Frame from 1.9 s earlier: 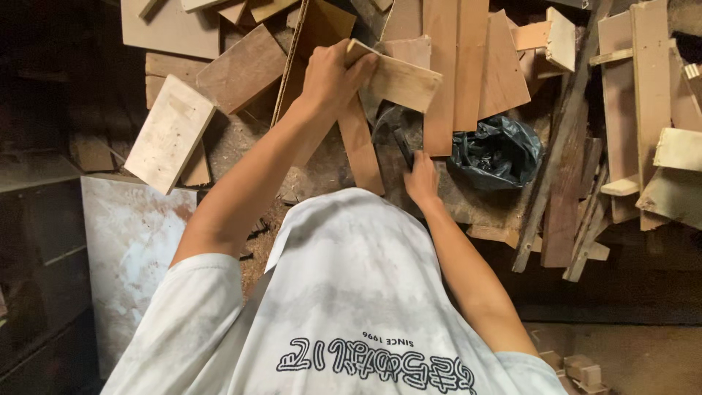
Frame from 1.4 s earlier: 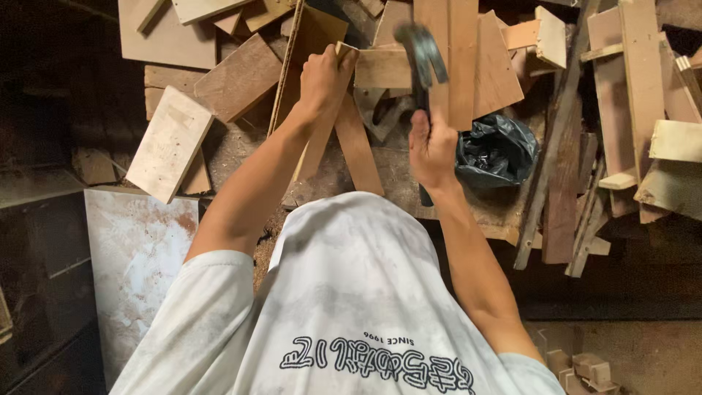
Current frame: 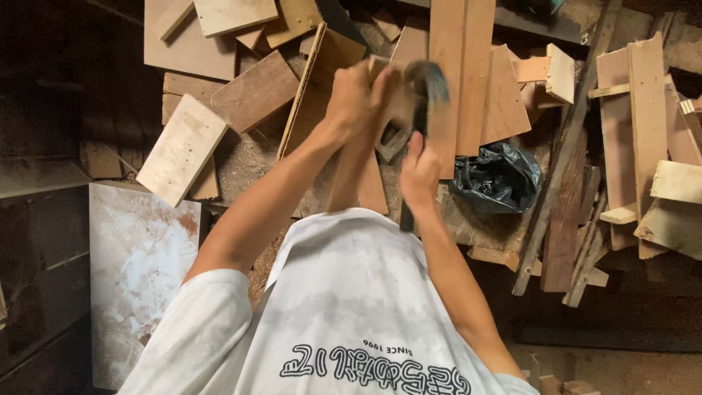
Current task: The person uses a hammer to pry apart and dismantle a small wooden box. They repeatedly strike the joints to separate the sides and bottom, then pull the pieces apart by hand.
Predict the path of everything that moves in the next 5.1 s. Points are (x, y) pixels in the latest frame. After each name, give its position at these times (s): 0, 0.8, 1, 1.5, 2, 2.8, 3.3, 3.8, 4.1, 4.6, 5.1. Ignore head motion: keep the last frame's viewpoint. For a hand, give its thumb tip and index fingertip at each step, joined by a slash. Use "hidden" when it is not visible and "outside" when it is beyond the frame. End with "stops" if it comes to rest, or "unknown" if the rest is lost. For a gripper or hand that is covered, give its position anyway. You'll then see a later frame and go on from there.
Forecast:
claw hammer with black handle: (420, 121) (420, 159) (422, 189) stops
long plywood plank: (354, 154) (330, 129) (344, 128) (362, 136) (376, 132) (398, 143) (358, 125) (363, 124) (383, 127) (402, 122) (384, 118)
small rectangular plywood piece: (395, 93) (391, 105) (403, 130) (415, 117) (413, 109) (450, 94) (483, 114) (457, 172) (461, 178) stops
L-shaped plywood box section: (315, 88) (315, 88) (315, 88) (315, 88) (315, 88) (315, 88) (315, 88) (315, 88) (315, 88) (329, 89) (329, 99)
left hand: (386, 73)/(385, 80) (358, 60)/(361, 70) (391, 83)/(370, 91) (400, 69)/(398, 79) (399, 64)/(403, 78) (421, 64)/(423, 90) (350, 43)/(356, 64) (353, 60)/(358, 68) (371, 78)/(369, 91) (314, 105)/(294, 81) (388, 101)/(381, 99)
right hand: (414, 128)/(407, 141) (421, 154)/(427, 161) (420, 120)/(419, 72) (446, 65)/(415, 76) (454, 59)/(415, 81) (492, 58)/(460, 83) (528, 65)/(491, 93) (442, 159)/(494, 147) (386, 141)/(398, 122) (399, 134)/(402, 118) (388, 138)/(384, 129)

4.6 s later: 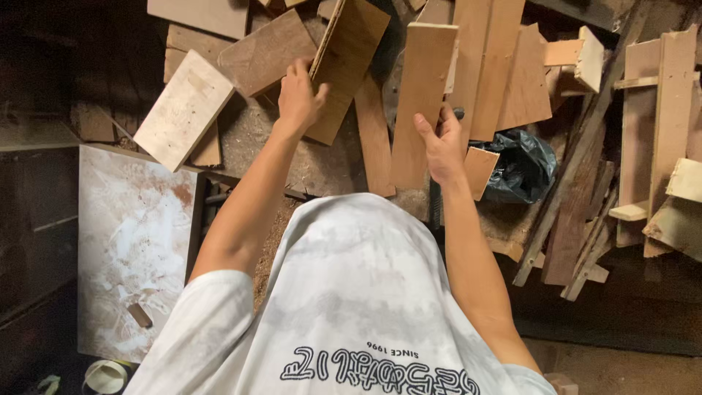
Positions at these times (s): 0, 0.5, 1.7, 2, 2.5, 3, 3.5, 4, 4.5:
claw hammer with black handle: (435, 197) (435, 197) (438, 133) (434, 129) (434, 123) (444, 126) (440, 125) (445, 123) (445, 121)
long plywood plank: (421, 104) (402, 99) (354, 135) (351, 139) (350, 137) (350, 141) (354, 139) (357, 138) (361, 135)
left hand: (328, 83)/(306, 56) (407, 81)/(399, 78) (392, 125)/(377, 116) (392, 126)/(378, 116) (390, 125)/(374, 118) (385, 126)/(370, 118) (385, 124)/(371, 118) (387, 124)/(374, 117) (386, 125)/(379, 115)
right hand: (418, 118)/(422, 100) (405, 120)/(402, 110) (430, 142)/(437, 155) (429, 138)/(438, 153) (428, 134)/(434, 145) (444, 132)/(434, 151) (434, 136)/(430, 152) (436, 136)/(431, 150) (436, 133)/(434, 147)

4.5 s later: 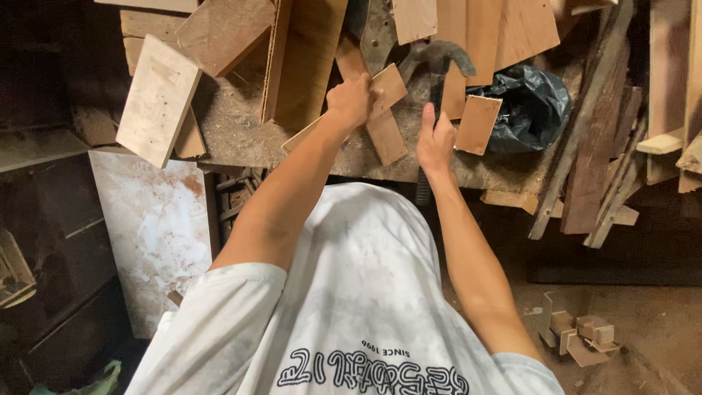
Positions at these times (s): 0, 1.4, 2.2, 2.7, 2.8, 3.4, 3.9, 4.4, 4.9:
claw hammer with black handle: (435, 97) (449, 109) (434, 112) (434, 106) (426, 107) (420, 106) (421, 102) (445, 111) (471, 118)
long plywood plank: (348, 112) (355, 117) (354, 116) (354, 115) (355, 116) (354, 116) (352, 118) (362, 115) (348, 47)
left hand: (375, 99)/(367, 88) (387, 98)/(370, 93) (386, 99)/(370, 96) (384, 99)/(368, 93) (385, 99)/(369, 93) (381, 98)/(367, 95) (381, 98)/(367, 92) (379, 85)/(366, 89) (313, 53)/(321, 56)
right hand: (429, 108)/(428, 122) (443, 112)/(429, 130) (425, 123)/(412, 139) (425, 117)/(417, 124) (419, 115)/(416, 122) (416, 112)/(416, 123) (414, 111)/(413, 128) (437, 119)/(431, 135) (462, 121)/(450, 141)

